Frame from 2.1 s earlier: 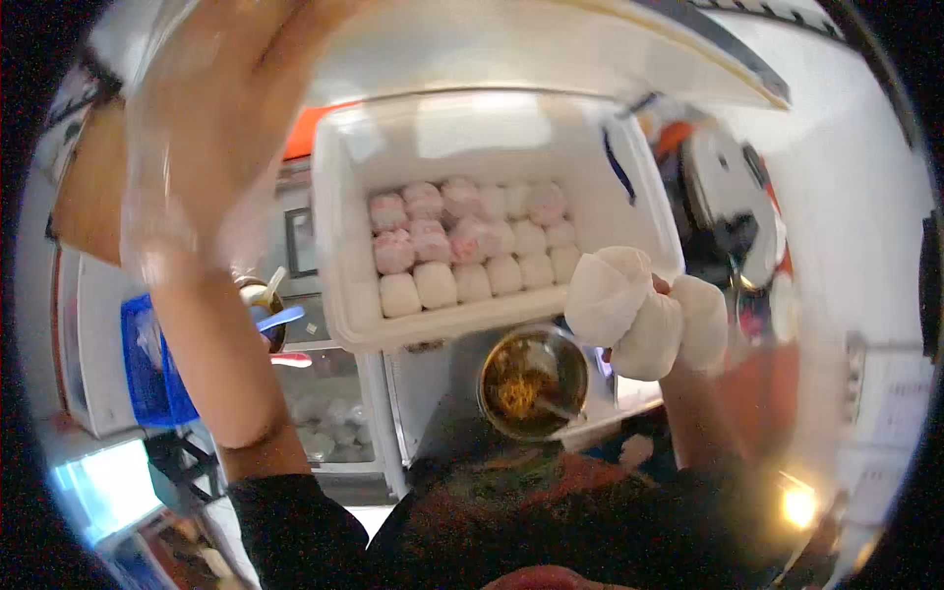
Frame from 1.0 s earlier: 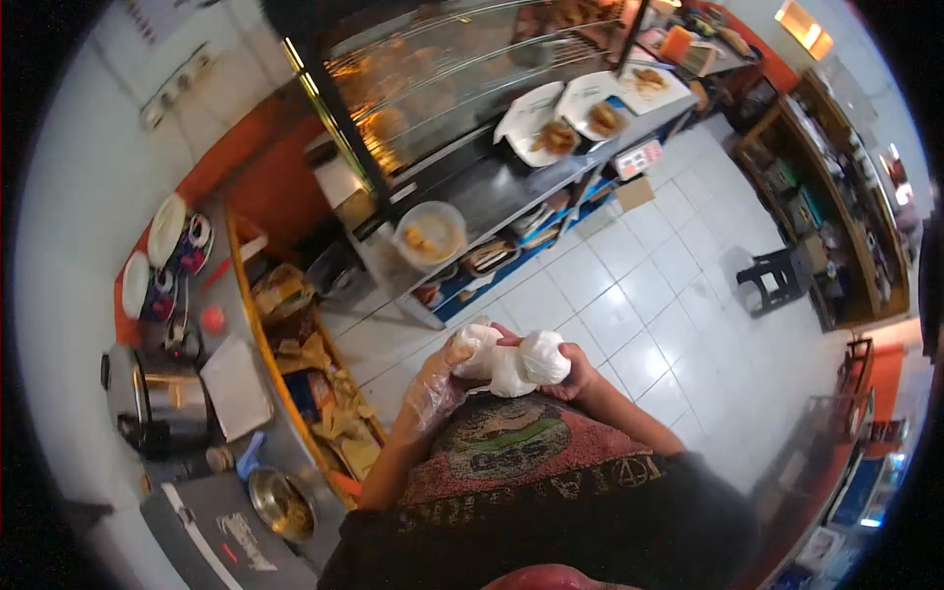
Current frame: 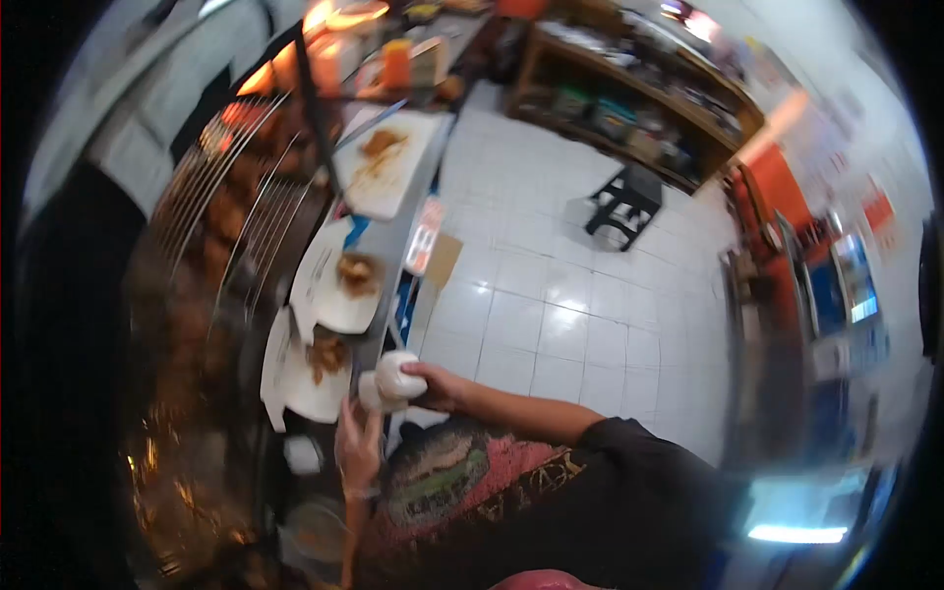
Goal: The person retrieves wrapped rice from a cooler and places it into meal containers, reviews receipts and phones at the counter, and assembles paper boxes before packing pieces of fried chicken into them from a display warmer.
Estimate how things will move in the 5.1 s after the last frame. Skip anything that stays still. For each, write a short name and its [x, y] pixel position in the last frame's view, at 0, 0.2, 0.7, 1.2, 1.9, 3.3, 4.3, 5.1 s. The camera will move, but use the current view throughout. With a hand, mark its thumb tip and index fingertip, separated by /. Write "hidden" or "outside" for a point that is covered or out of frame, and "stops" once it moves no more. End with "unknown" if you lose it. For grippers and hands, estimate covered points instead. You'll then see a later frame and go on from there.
white wrapped rice ball: [375, 391] [350, 372] [303, 385] [304, 383] hidden hidden hidden hidden
white wrapped rice ball: [400, 376] [378, 348] [346, 295] [340, 310] hidden hidden hidden hidden
left hand: [371, 417]/[347, 398] [361, 382]/[348, 368] [316, 379]/[288, 390] [318, 384]/[295, 389] [556, 165]/[549, 141] [624, 49]/[623, 42] [608, 2]/outside outside
right hand: [404, 368]/[383, 366] [375, 342]/[356, 349] [340, 301]/[340, 287] [374, 285]/[363, 272] [585, 189]/[579, 188] [706, 47]/[707, 44] [687, 11]/[689, 10] [677, 52]/[678, 53]

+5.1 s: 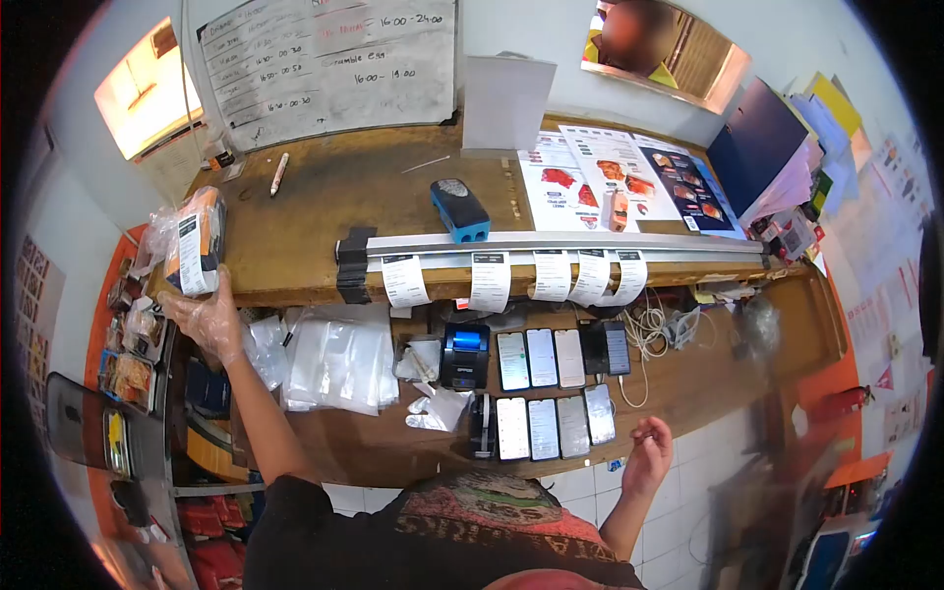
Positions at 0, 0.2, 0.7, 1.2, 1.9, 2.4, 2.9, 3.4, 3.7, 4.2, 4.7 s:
bagged orange meal box with receipt: [193, 240] [193, 239] [194, 238] [213, 239] [276, 244] [284, 246] [285, 229] [284, 221] stops
long white order receipt: [490, 280] [490, 280] [490, 280] [490, 280] [490, 280] [490, 280] [490, 280] [490, 280] [490, 280] [487, 285] [504, 324]
left hand: [221, 268]/[162, 292] [218, 260]/[162, 283] [214, 254]/[171, 260] [237, 263]/[204, 258] [307, 270]/[245, 265] [323, 276]/[235, 289] [311, 268]/[253, 267] [406, 316]/[401, 281] [406, 308]/[409, 266] [408, 398]/[406, 351] [427, 456]/[422, 417]
right hand: [646, 442]/[652, 418] [653, 430]/[659, 407] [613, 427]/[615, 407] [591, 419]/[590, 407] [594, 402]/[592, 389] [589, 414]/[589, 399] [583, 423]/[583, 407] [571, 428]/[569, 411] [562, 433]/[561, 416] [493, 326]/[514, 309] [514, 342]/[509, 328]

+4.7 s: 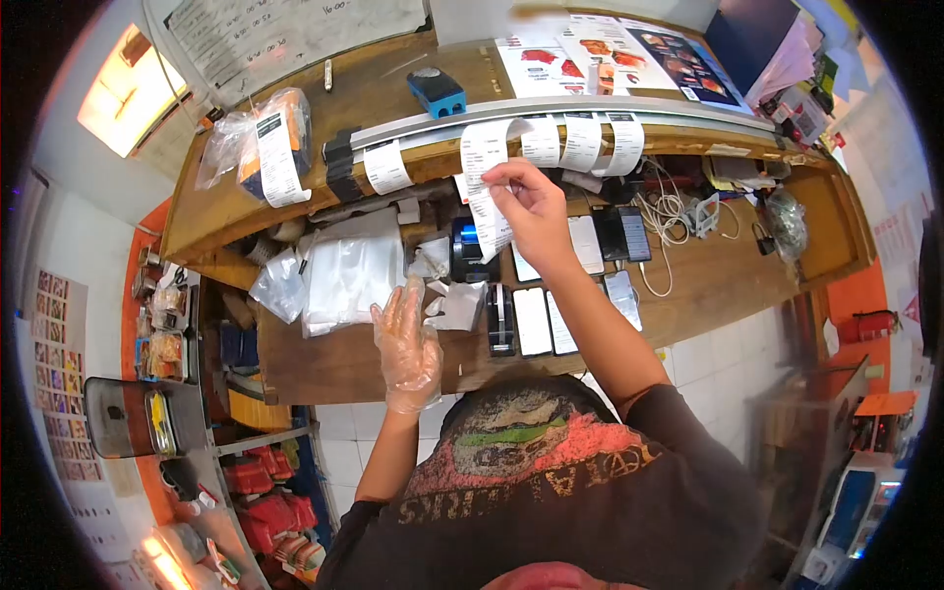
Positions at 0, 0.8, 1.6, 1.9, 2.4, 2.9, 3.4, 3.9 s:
long white order receipt: [485, 180] [622, 2] [609, 10] [621, 41] hidden hidden hidden hidden
small orange packet: [603, 78] [603, 78] [603, 78] [603, 78] [603, 78] [689, 54] [785, 110] [772, 104]
left hand: [427, 337]/[415, 291] [489, 315]/[482, 266] [492, 282]/[481, 243] [498, 289]/[485, 250] [494, 298]/[472, 271] [510, 299]/[499, 262] [505, 290]/[493, 252] [501, 297]/[490, 259]
right hand: [495, 193]/[486, 177] [624, 21]/outside [616, 12]/outside [617, 14]/outside [623, 31]/[629, 21] [692, 51]/[694, 53] [781, 104]/[790, 112] [775, 104]/[779, 114]

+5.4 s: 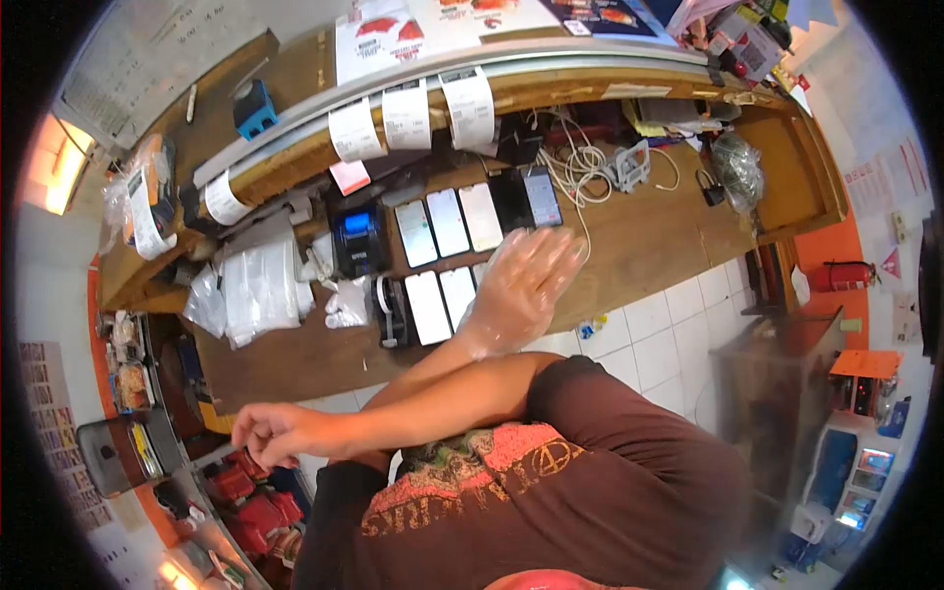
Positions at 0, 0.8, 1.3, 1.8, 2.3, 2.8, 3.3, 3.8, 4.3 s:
left hand: [539, 288]/[572, 247] [337, 397]/[312, 361] outside [195, 524]/[163, 518] [313, 453]/[292, 436] [322, 379]/[294, 363] [330, 367]/[306, 351] stops
right hand: [266, 456]/[244, 435] [461, 280]/[454, 276] [435, 305]/[429, 302] [384, 184]/[385, 161] [415, 206]/[412, 177] [593, 247]/[604, 244] [599, 278]/[619, 273] stops

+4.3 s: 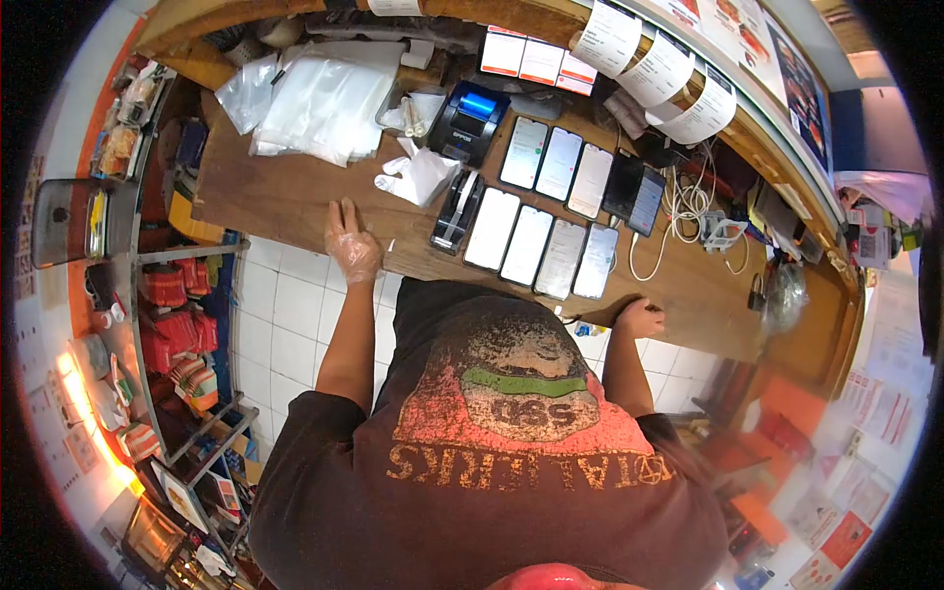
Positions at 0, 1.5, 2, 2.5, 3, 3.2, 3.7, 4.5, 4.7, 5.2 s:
right hand: [648, 300]/[658, 311] [649, 303]/[659, 314] [651, 302]/[659, 312] [635, 251]/[655, 245] [629, 237]/[652, 232] [624, 215]/[644, 211] [617, 184]/[645, 191] [618, 212]/[638, 206] [616, 216]/[633, 209] [618, 210]/[638, 198]

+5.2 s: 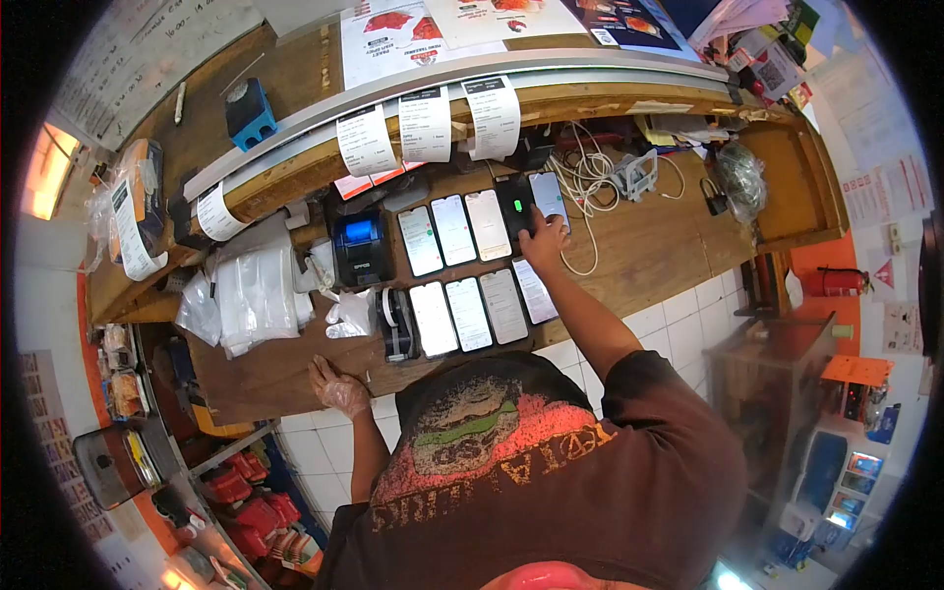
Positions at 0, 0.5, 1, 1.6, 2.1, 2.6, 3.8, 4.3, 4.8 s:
right hand: [522, 234]/[532, 212] [518, 210]/[536, 197] stops

